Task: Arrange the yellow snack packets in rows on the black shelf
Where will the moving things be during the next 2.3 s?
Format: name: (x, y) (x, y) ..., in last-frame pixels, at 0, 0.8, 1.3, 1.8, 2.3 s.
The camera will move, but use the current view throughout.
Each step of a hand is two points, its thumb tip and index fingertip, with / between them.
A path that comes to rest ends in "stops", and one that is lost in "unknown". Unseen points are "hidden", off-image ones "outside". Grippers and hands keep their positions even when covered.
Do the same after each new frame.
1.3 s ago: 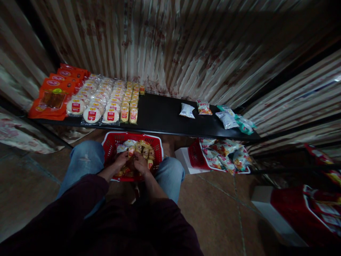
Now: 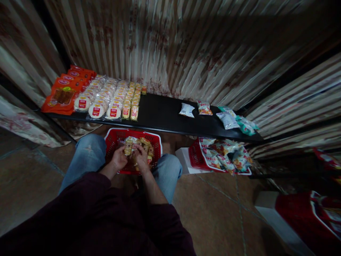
yellow snack packet: (128, 149) (128, 149) (133, 147) (138, 146) (146, 135)
left hand: (127, 147)/(130, 146) (128, 152)/(129, 149) (129, 152)/(131, 146) (135, 151)/(136, 145) (142, 142)/(143, 136)

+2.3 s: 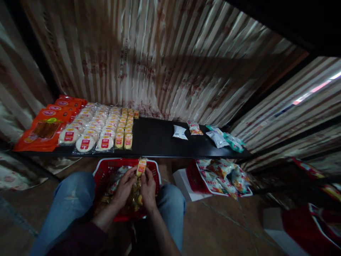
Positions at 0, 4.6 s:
yellow snack packet: (141, 167) (136, 119)

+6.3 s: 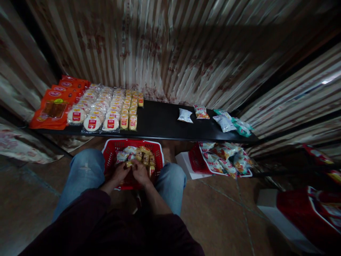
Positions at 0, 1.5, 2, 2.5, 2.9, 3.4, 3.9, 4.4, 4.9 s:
yellow snack packet: (129, 164) (128, 160) (128, 161) (128, 160) (129, 160) (128, 161) (128, 161) (130, 162) (135, 158)
left hand: (130, 167)/(131, 167) (129, 165)/(128, 158) (129, 166)/(127, 159) (130, 165)/(131, 161) (129, 164)/(131, 161) (126, 164)/(127, 160) unknown
right hand: (134, 167)/(130, 162) (130, 168)/(130, 161) (132, 166)/(132, 160) (132, 165)/(130, 160) (134, 165)/(133, 160) (133, 163)/(132, 159) (132, 163)/(130, 159) (135, 163)/(135, 161) (138, 165)/(137, 163)

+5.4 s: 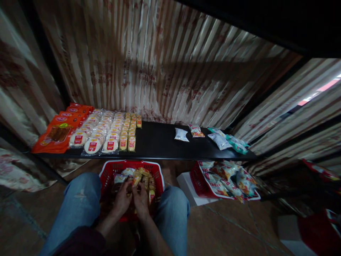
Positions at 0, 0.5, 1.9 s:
yellow snack packet: (136, 179) (140, 179) (151, 145)
left hand: (132, 193)/(133, 184) (137, 185)/(138, 179) (149, 154)/(150, 146)
right hand: (135, 186)/(135, 183) (142, 183)/(142, 179) (152, 146)/(154, 143)

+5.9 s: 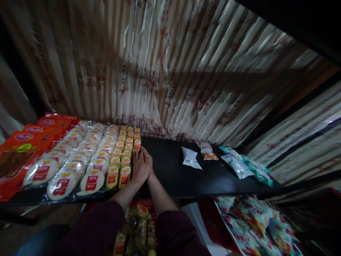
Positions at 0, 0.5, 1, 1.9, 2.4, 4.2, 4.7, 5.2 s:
yellow snack packet: hidden hidden hidden hidden (116, 241) (127, 227) (125, 239) (131, 236)

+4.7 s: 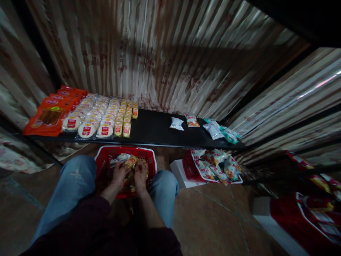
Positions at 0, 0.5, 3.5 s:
left hand: (128, 165)/(126, 162) (132, 167)/(131, 165) (135, 164)/(134, 162)

